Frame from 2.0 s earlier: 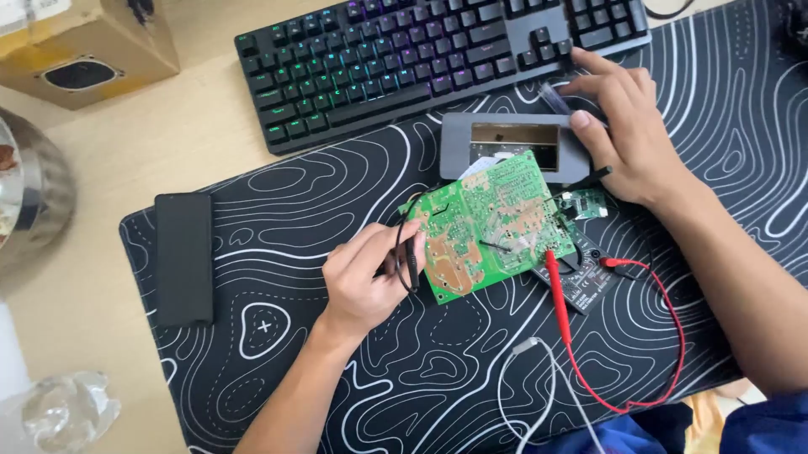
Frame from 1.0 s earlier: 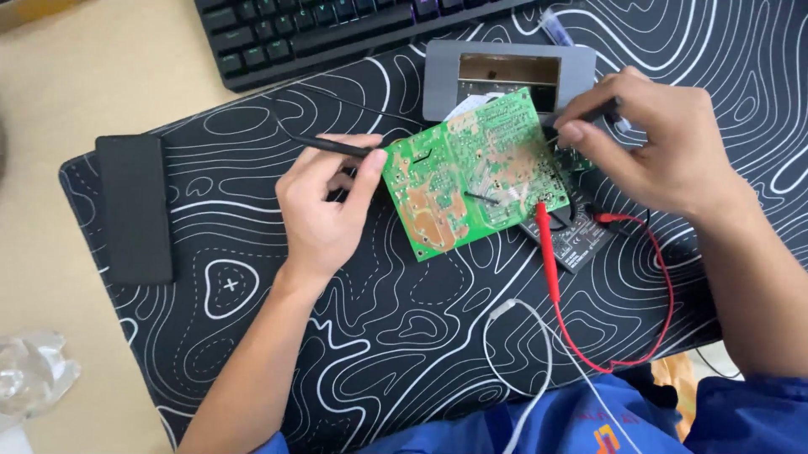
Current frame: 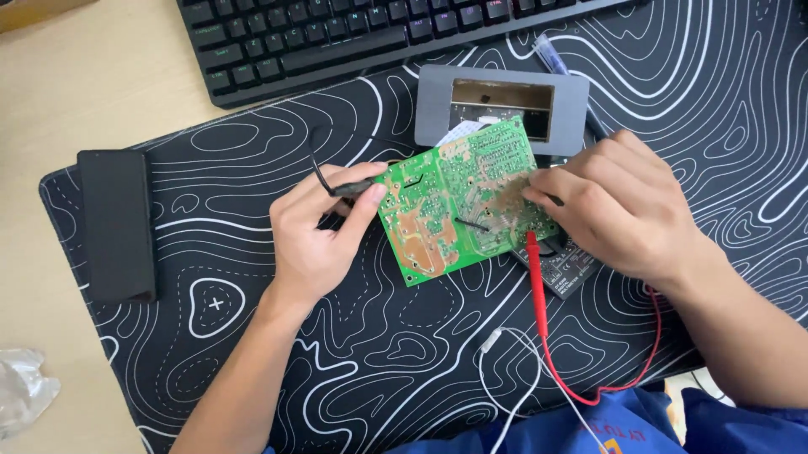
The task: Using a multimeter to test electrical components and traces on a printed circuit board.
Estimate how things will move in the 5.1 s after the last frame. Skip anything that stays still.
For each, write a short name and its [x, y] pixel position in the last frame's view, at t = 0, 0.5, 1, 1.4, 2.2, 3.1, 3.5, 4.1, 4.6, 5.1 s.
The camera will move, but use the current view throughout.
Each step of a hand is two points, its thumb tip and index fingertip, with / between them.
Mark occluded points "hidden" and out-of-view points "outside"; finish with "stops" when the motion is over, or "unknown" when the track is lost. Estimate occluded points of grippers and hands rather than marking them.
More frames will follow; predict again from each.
black multimeter probe: [355, 188] [332, 169] [328, 185] [366, 208] [357, 202] stops
black tweezers: [553, 198] [597, 160] [578, 163] [589, 166] [563, 215] stops
blue pen: [569, 79] [569, 79] [569, 79] [569, 79] [569, 77] [600, 70] [590, 56] [579, 51] [579, 52] [584, 42]
left hand: [378, 189]/[381, 171] [368, 185]/[376, 173] [368, 191]/[377, 170] [406, 221]/[413, 201] [400, 212]/[407, 192] stops
right hand: [531, 182]/[544, 179] [562, 169]/[576, 145] [552, 172]/[556, 162] [556, 166]/[562, 159] [617, 103]/[608, 99] [611, 91]/[627, 84] [591, 72]/[612, 68] [588, 61]/[610, 60] [588, 67]/[607, 78] [594, 49]/[597, 66]

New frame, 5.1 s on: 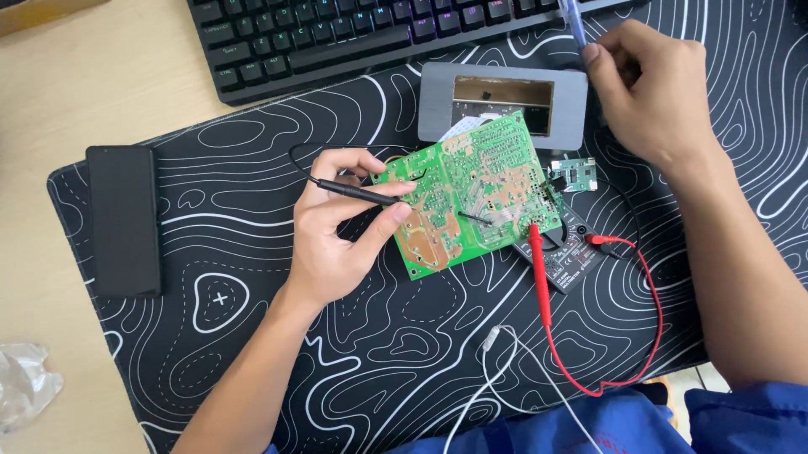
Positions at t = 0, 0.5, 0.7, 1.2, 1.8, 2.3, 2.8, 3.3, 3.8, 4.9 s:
black multimeter probe: [361, 193] [361, 193] [361, 193] [361, 192] [350, 178] [345, 170] [327, 159] [313, 153] [315, 154] [331, 142]
black tweezers: [564, 208] [564, 208] [564, 208] [564, 208] [580, 201] [594, 194] [577, 188] [604, 177] [606, 173] [575, 181]
left hand: [403, 204]/[410, 185] [403, 204]/[410, 185] [403, 204]/[410, 185] [403, 204]/[410, 185] [384, 190]/[398, 175] [379, 187]/[393, 168] [364, 177]/[381, 164] [356, 173]/[374, 161] [356, 171]/[373, 160] [373, 177]/[375, 167]
right hand: [591, 47]/[595, 63] [597, 41]/[601, 60] [590, 45]/[595, 62] [589, 47]/[593, 60] [590, 231]/[555, 232] [577, 190]/[541, 193] [560, 200]/[555, 178] [573, 189]/[568, 140] [572, 187]/[575, 136] [549, 169]/[558, 122]

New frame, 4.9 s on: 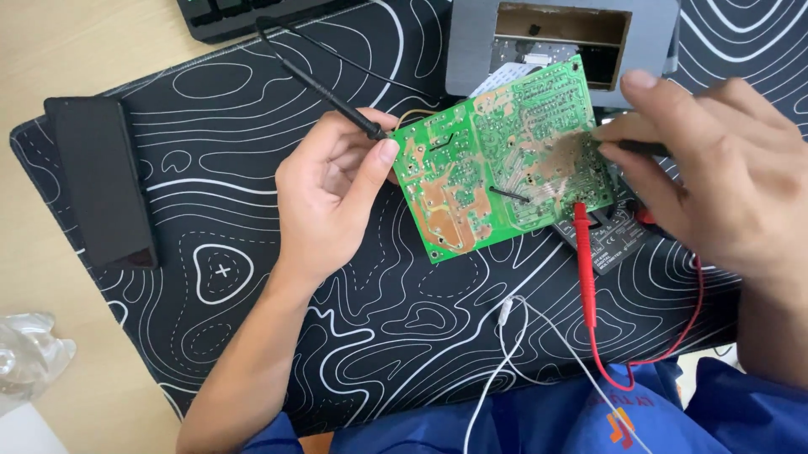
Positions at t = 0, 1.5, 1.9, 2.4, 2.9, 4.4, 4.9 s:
black tweezers: [638, 148] [651, 115] [661, 101] [638, 134] [632, 144] [648, 141] [666, 104]
right hand: [608, 134]/[639, 78] [615, 135]/[630, 110] [632, 115]/[628, 104] [612, 147]/[639, 153] [602, 158]/[624, 140] [625, 163]/[623, 138] [634, 123]/[624, 117]

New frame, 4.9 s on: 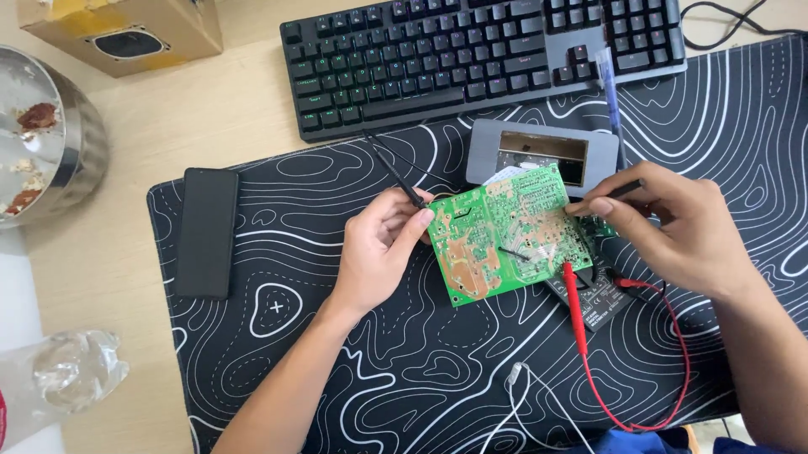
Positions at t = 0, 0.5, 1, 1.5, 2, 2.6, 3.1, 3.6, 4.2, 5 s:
black tweezers: [614, 194] [611, 212] [617, 191] [616, 193] [612, 205] [615, 194] [620, 184] stops
right hand: [594, 205]/[588, 202] [599, 222]/[591, 206] [600, 202]/[592, 202] [600, 204]/[593, 200] [592, 219]/[588, 202] [594, 210]/[588, 200] [600, 196]/[590, 197] [599, 193]/[588, 202] [600, 197]/[588, 204] [596, 186]/[596, 197]

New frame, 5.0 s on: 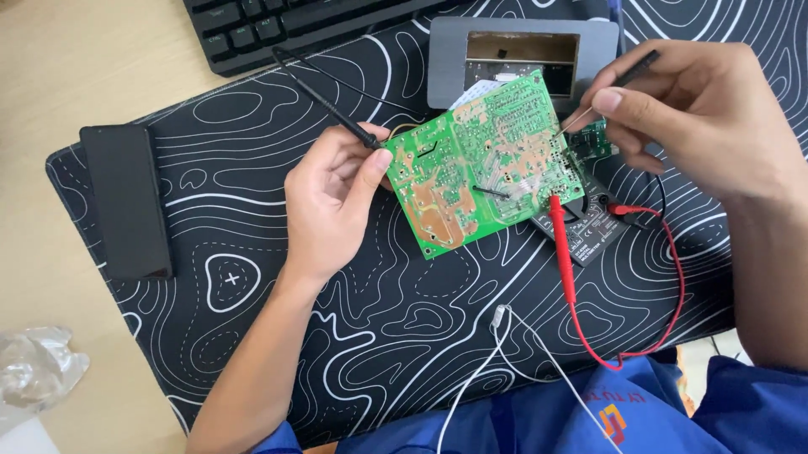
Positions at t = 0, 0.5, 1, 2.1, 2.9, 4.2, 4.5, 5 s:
black tweezers: [619, 83] [601, 130] [587, 169] [598, 153] [618, 106] [609, 114] [610, 106] [612, 106]
right hand: [591, 93]/[590, 108] [584, 142]/[583, 124] [571, 158]/[576, 149] [575, 166]/[576, 148] [589, 129]/[593, 116] [581, 133]/[595, 123] [584, 129]/[597, 121] [586, 132]/[591, 117]

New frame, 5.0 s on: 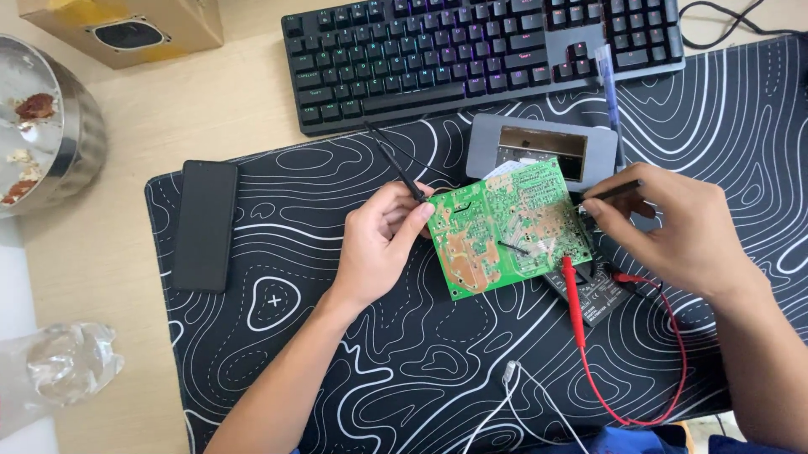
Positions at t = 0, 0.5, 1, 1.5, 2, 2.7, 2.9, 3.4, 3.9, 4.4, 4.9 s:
black tweezers: [612, 192] [621, 195] [612, 203] [617, 197] [627, 196] [607, 203] [605, 207] [612, 200] [607, 204] stops
right hand: [591, 209]/[595, 198] [616, 186]/[627, 188] [620, 204]/[628, 197] [625, 196]/[631, 195] [625, 197]/[632, 202] [600, 205]/[605, 200] [598, 213]/[600, 201] [595, 206]/[606, 198] [604, 204]/[596, 197] [613, 207]/[595, 201] [606, 205]/[591, 201]

